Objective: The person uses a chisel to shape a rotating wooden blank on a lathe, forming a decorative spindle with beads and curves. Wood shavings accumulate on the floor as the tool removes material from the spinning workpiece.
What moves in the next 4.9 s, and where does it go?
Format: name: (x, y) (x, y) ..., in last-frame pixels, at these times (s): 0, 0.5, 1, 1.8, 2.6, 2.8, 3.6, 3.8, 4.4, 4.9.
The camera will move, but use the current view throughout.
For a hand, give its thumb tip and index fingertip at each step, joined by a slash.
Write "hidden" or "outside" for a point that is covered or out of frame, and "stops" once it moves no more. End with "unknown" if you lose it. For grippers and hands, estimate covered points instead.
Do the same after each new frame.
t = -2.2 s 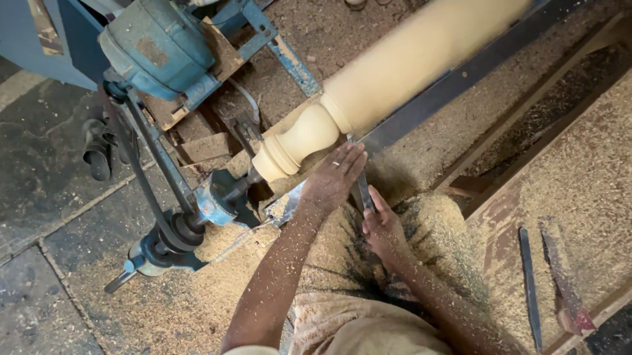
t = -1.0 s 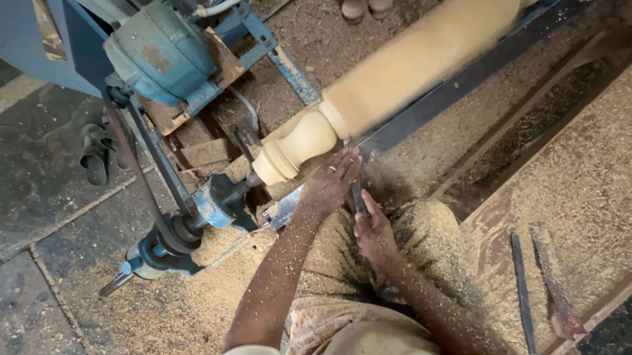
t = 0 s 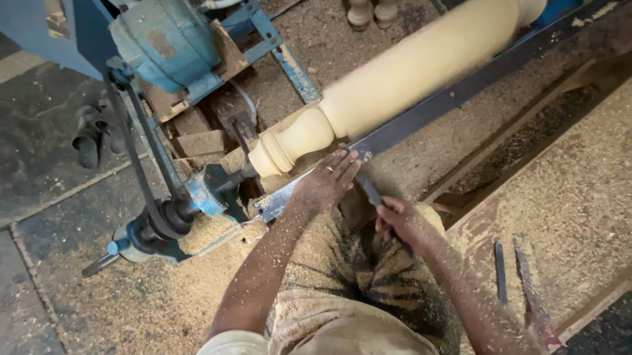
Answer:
narrow steel chisel: (375, 197) (379, 183) (376, 190) (353, 199) (333, 207) (333, 204) (352, 200) (361, 196) (383, 182) (380, 183)
left hand: (352, 187)/(356, 160) (354, 189)/(360, 157) (354, 185)/(355, 156) (348, 178)/(348, 158) (343, 174)/(344, 156) (341, 172)/(341, 156) (349, 185)/(346, 162) (350, 188)/(349, 161) (351, 192)/(358, 157) (351, 187)/(354, 156)
right hand: (378, 208)/(372, 205) (388, 198)/(385, 179) (379, 202)/(378, 183) (351, 212)/(358, 193) (327, 213)/(322, 187) (316, 213)/(322, 192) (349, 209)/(352, 191) (361, 210)/(361, 191) (391, 196)/(385, 177) (391, 200)/(387, 180)

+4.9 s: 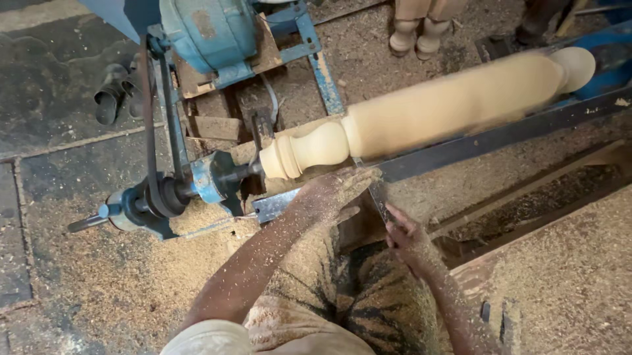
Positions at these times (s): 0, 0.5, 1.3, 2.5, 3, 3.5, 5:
narrow steel chisel: (381, 207) (356, 217) (388, 195) (367, 214) (349, 221) (343, 220) (387, 200)
left hand: (351, 204)/(362, 174) (354, 203)/(353, 179) (356, 209)/(370, 174) (354, 206)/(359, 177) (353, 201)/(353, 182) (351, 199)/(349, 184) (353, 206)/(362, 176)
right hand: (388, 227)/(388, 206) (349, 231)/(360, 211) (397, 204)/(393, 195) (367, 224)/(371, 210) (345, 228)/(356, 212) (340, 230)/(350, 215) (391, 212)/(392, 197)

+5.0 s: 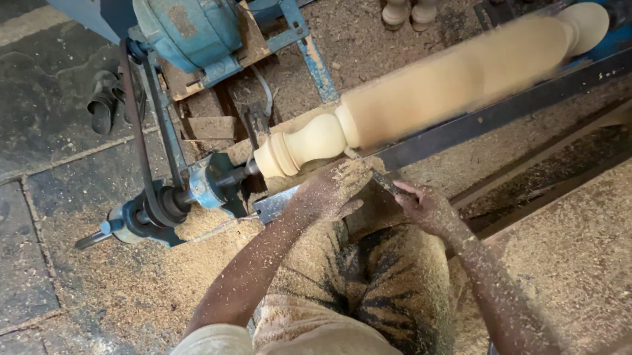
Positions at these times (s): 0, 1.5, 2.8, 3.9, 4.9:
narrow steel chisel: (393, 189) (514, 322) (499, 290) stops
wide flat chisel with wooden handle: hidden hidden (540, 331) (383, 193) (365, 212)
left hand: (357, 201)/(363, 169) (265, 248)/(264, 237) (278, 263)/(273, 242) (350, 207)/(362, 178) (358, 204)/(352, 175)
right hand: (398, 202)/(399, 185) (483, 333)/(491, 323) outside (401, 219)/(400, 197) (365, 248)/(379, 221)

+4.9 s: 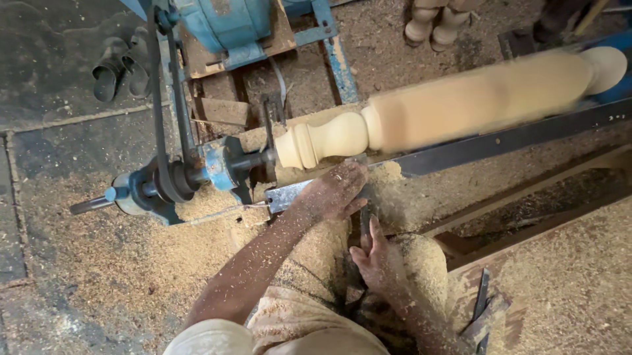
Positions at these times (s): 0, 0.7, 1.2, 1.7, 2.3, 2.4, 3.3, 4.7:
wide flat chisel with wooden handle: (366, 212) (349, 217) (395, 199) (399, 194) (386, 208) (385, 210) (368, 215) (400, 194)
left hand: (363, 202)/(361, 173) (362, 193)/(358, 164) (357, 209)/(371, 181) (361, 209)/(374, 178) (361, 206)/(365, 175) (361, 206)/(365, 175) (361, 197)/(360, 170) (359, 210)/(375, 175)
right hand: (359, 249)/(376, 224) (336, 249)/(358, 226) (418, 216)/(409, 204) (416, 216)/(409, 197) (393, 232)/(400, 211) (390, 234)/(397, 210) (367, 242)/(381, 217) (413, 221)/(413, 198)

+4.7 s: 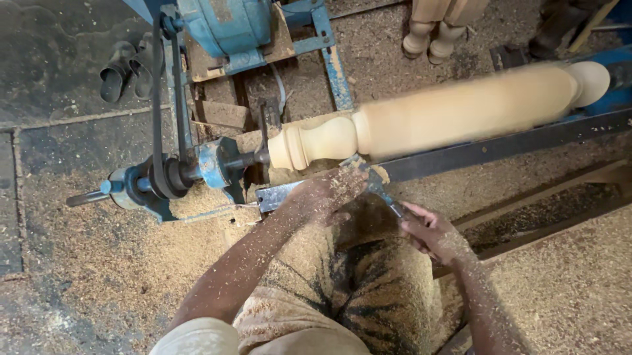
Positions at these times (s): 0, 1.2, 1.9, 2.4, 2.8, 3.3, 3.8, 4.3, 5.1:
wide flat chisel with wooden handle: (388, 199) (364, 214) (355, 216) (342, 220) (345, 222) (345, 219) (337, 232) (301, 232) (298, 222)
left hand: (348, 214)/(364, 179) (350, 203)/(352, 171) (351, 203)/(345, 189) (325, 215)/(334, 181) (325, 220)/(336, 185) (323, 214)/(333, 184) (308, 216)/(315, 194) (287, 212)/(302, 195) (288, 195)/(296, 181)
right hand: (400, 226)/(402, 204) (365, 243)/(377, 220) (350, 246)/(362, 223) (342, 248)/(352, 224) (344, 249)/(352, 224) (344, 245)/(352, 221) (338, 260)/(352, 237) (287, 261)/(306, 234) (281, 250)/(296, 231)

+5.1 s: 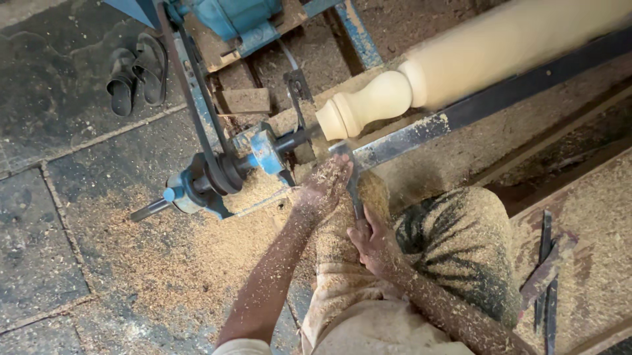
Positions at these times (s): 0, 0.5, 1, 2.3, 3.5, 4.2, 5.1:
wide flat chisel with wooden handle: (357, 200) (358, 197) (356, 198) (410, 225) (353, 197) stops
left hand: (337, 176)/(343, 160) (330, 168)/(342, 159) (338, 176)/(350, 166) (301, 234)/(302, 215) (349, 180)/(356, 160) (348, 179)/(357, 158) (339, 178)/(357, 157)
right hand: (350, 230)/(358, 209) (352, 230)/(365, 204) (353, 229)/(370, 203) (410, 256)/(407, 240) (334, 216)/(341, 205) stops

